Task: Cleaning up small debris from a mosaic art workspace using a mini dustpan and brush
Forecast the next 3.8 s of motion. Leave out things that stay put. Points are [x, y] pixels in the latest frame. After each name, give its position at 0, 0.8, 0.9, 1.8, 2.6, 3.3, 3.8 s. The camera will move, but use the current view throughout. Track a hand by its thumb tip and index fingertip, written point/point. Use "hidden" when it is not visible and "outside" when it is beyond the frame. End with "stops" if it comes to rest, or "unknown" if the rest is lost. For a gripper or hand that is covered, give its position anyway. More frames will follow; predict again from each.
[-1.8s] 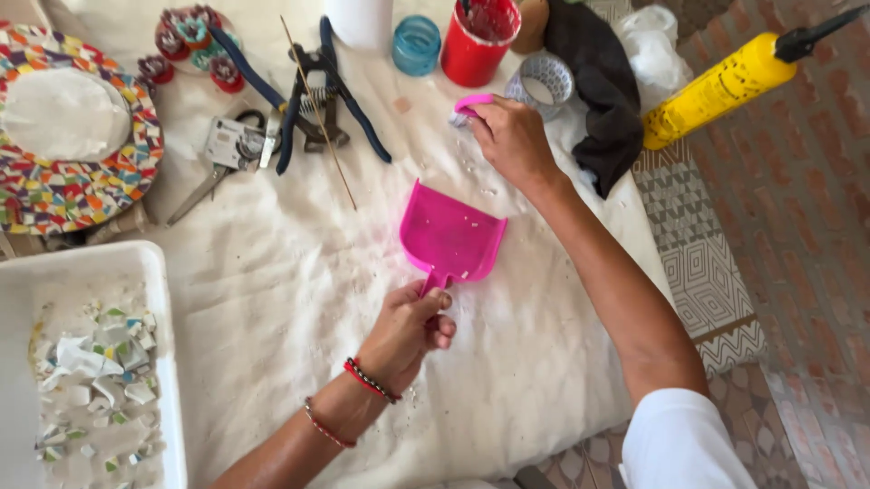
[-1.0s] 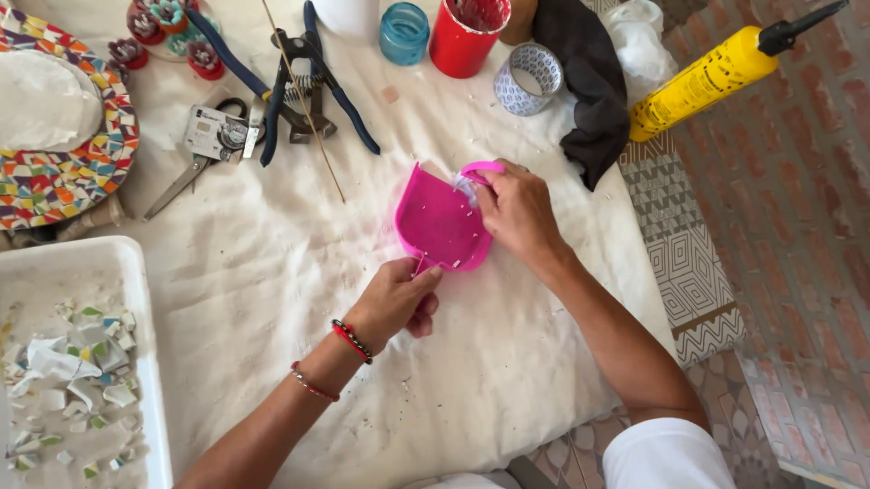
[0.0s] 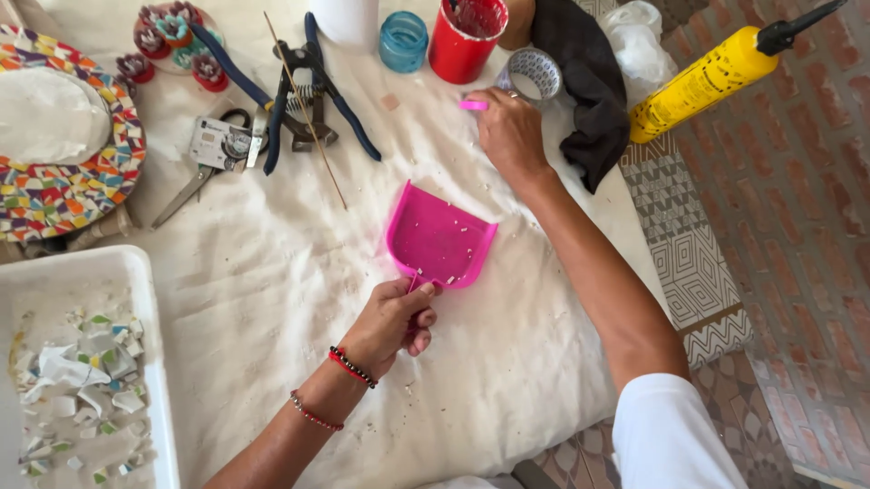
pink mini dustpan: [439, 239] [437, 248] [438, 247] [448, 270] [446, 271] [452, 270] [459, 278]
small pink hand brush: [474, 106] [439, 203] [451, 196] [446, 158] [465, 213] [499, 151] [471, 148]
left hand: [432, 288]/[431, 299] [440, 297]/[439, 308] [440, 296]/[439, 309] [442, 320]/[436, 328] [443, 322]/[439, 330] [444, 322]/[442, 332] [435, 229]/[409, 245]
right hand: [484, 110]/[464, 103] [434, 211]/[435, 214] [450, 214]/[447, 221] [441, 167]/[433, 160] [456, 226]/[446, 226] [488, 183]/[498, 170] [448, 164]/[449, 157]

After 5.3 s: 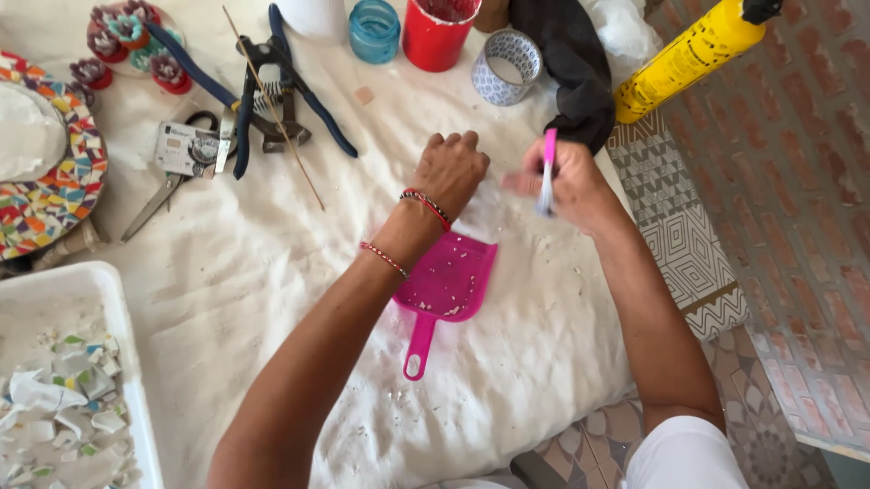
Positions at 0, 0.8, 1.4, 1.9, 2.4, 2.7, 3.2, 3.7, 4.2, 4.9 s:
pink mini dustpan: [443, 276] [443, 276] [437, 271] [455, 269] [458, 275] [452, 282] [429, 263] [427, 261] [470, 302] [475, 297]
small pink hand brush: [548, 166] [518, 81] [509, 76] [508, 124] [482, 205] [495, 186] [469, 107] [427, 171] [543, 151] [511, 265]
left hand: [472, 169]/[475, 164] [451, 261]/[450, 280] [446, 354]/[422, 307] [432, 330]/[430, 304] [430, 332]/[428, 298] [423, 341]/[423, 308] [407, 320]/[403, 305] [401, 322]/[401, 299] [428, 347]/[436, 335] [443, 343]/[451, 315]
right hand: [504, 188]/[522, 183] [513, 89]/[508, 72] [500, 87]/[498, 73] [514, 132]/[529, 148] [480, 220]/[471, 201] [495, 198]/[488, 183] [466, 117]/[458, 108] [431, 183]/[418, 174] [542, 163]/[534, 150] [500, 275]/[495, 260]

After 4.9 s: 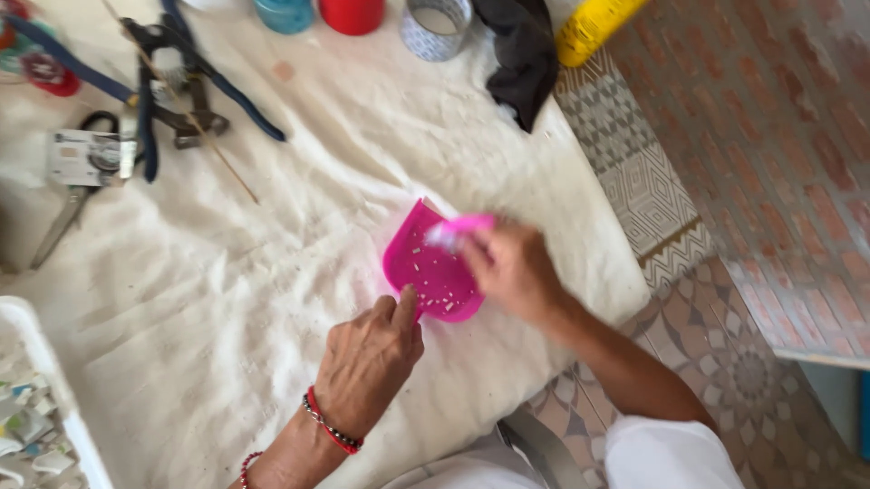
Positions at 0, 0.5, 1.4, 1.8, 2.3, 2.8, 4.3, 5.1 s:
pink mini dustpan: [435, 266] [463, 281] [519, 204] [526, 187] [525, 186] [523, 213] [469, 137] [467, 152]
small pink hand brush: [459, 228] [499, 224] [573, 106] [573, 112] [571, 115] [594, 136] [510, 31] [508, 108]
black cloth: [519, 49] [519, 49] [519, 49] [519, 49] [519, 49] [519, 49] outside [554, 66]
left hand: [404, 319]/[408, 288] [425, 322]/[428, 307] [481, 232]/[485, 239] [487, 230]/[491, 209] [491, 229]/[491, 212] [479, 258]/[487, 236] [433, 182]/[436, 185] [437, 202]/[437, 183]
right hand: [449, 240]/[443, 225] [490, 235]/[489, 219] [566, 118]/[564, 104] [568, 128]/[562, 119] [561, 138]/[555, 127] [567, 150]/[564, 139] [504, 52]/[517, 38] [501, 119]/[495, 105]

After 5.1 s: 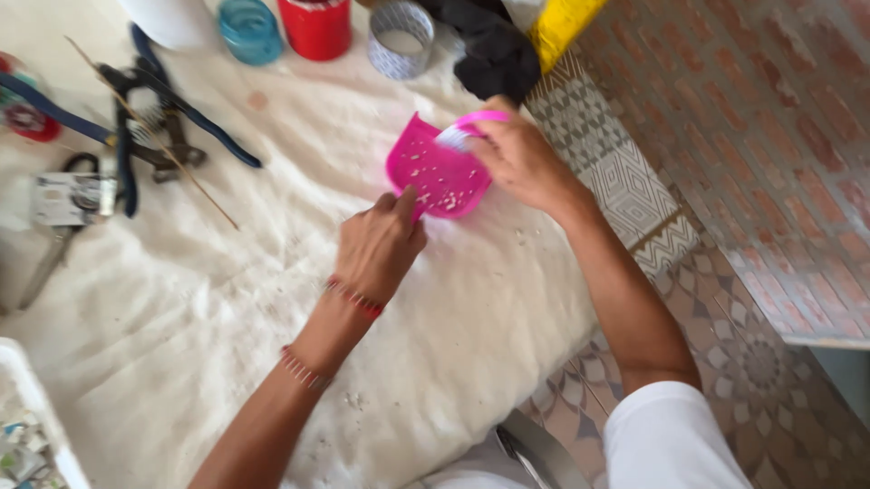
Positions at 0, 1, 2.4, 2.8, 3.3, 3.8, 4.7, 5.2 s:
pink mini dustpan: [438, 171] [476, 287] [478, 314] [451, 356] [450, 353] [465, 337] [454, 339] [421, 342]
small pink hand brush: [470, 126] [511, 216] [538, 248] [544, 255] [511, 294] [565, 254] [563, 238] [490, 297]
left hand: [412, 221]/[411, 202] [438, 326]/[442, 311] [427, 353]/[439, 331] [399, 400]/[415, 372] [401, 399]/[414, 368] [417, 380]/[430, 356] [407, 382]/[418, 358] [380, 397]/[390, 365]
right hand: [464, 138]/[458, 125] [503, 228]/[499, 207] [534, 257]/[529, 244] [538, 267]/[538, 246] [500, 309]/[505, 288] [566, 272]/[567, 258] [531, 243]/[545, 230] [441, 328]/[454, 312]

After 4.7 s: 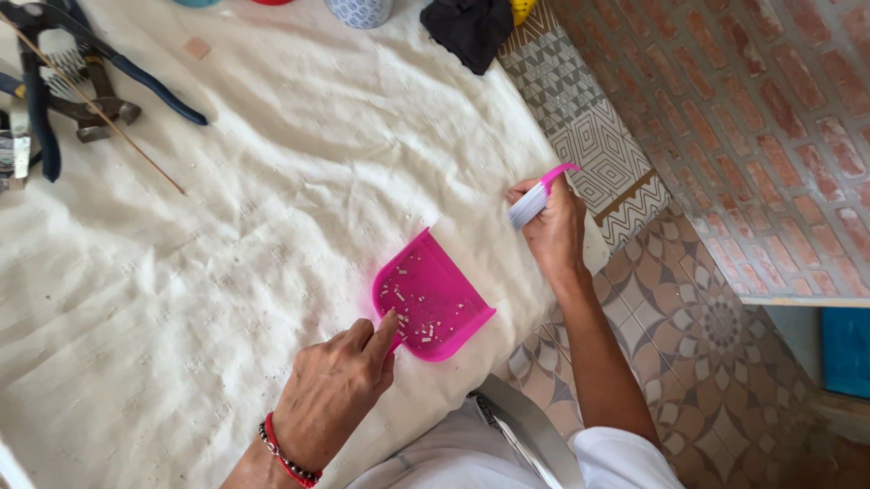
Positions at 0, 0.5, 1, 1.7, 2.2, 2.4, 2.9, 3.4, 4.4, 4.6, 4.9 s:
pink mini dustpan: [428, 299] [393, 302] [385, 281] [375, 306] [335, 438] [331, 441] [331, 445] [300, 459] outside outside outside
small pink hand brush: [538, 193] [464, 252] [440, 168] [407, 226] [396, 286] [354, 405] [395, 371] [347, 337] [325, 383] [306, 436] outside
left hand: [380, 345]/[391, 320] [352, 361]/[361, 327] [354, 339]/[355, 311] [344, 375]/[342, 336] outside/[298, 482] outside/[300, 483] outside/[293, 488] outside outside outside outside
right hand: [506, 199]/[520, 185] [414, 286]/[427, 270] [434, 177]/[434, 166] [400, 235]/[396, 222] [384, 294]/[394, 290] [348, 415]/[338, 407] [385, 377]/[381, 370] [335, 342]/[356, 351] [315, 389]/[307, 381] [297, 449]/[288, 443] outside

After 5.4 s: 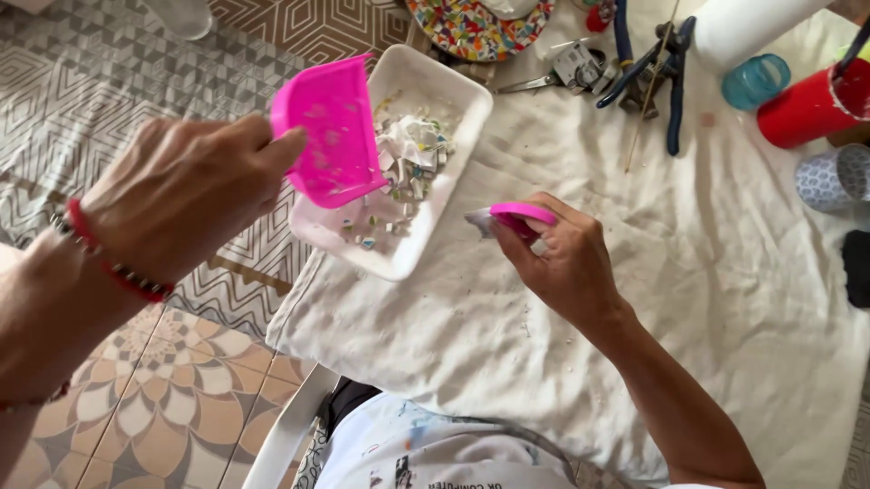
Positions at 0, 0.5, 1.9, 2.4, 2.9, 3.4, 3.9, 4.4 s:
pink mini dustpan: [330, 132] [389, 161] [439, 335] [421, 344] [423, 348] [440, 320] [444, 331] [450, 345]
small pink hand brush: [510, 216] [583, 227] [535, 289] [533, 212] [469, 261] [511, 100] [548, 77] [689, 129]
left hand: [261, 169]/[264, 162] [291, 200]/[330, 171] [378, 366]/[397, 342] [374, 402]/[382, 354] [373, 402]/[382, 361] [398, 379]/[403, 336] [399, 387]/[407, 343] [392, 390]/[407, 352]
right hand: [489, 224]/[496, 225] [572, 232]/[566, 219] [529, 289]/[530, 279] [522, 219]/[520, 210] [453, 274]/[453, 267] [508, 117]/[499, 116] [540, 75]/[538, 76] [680, 136]/[683, 140]

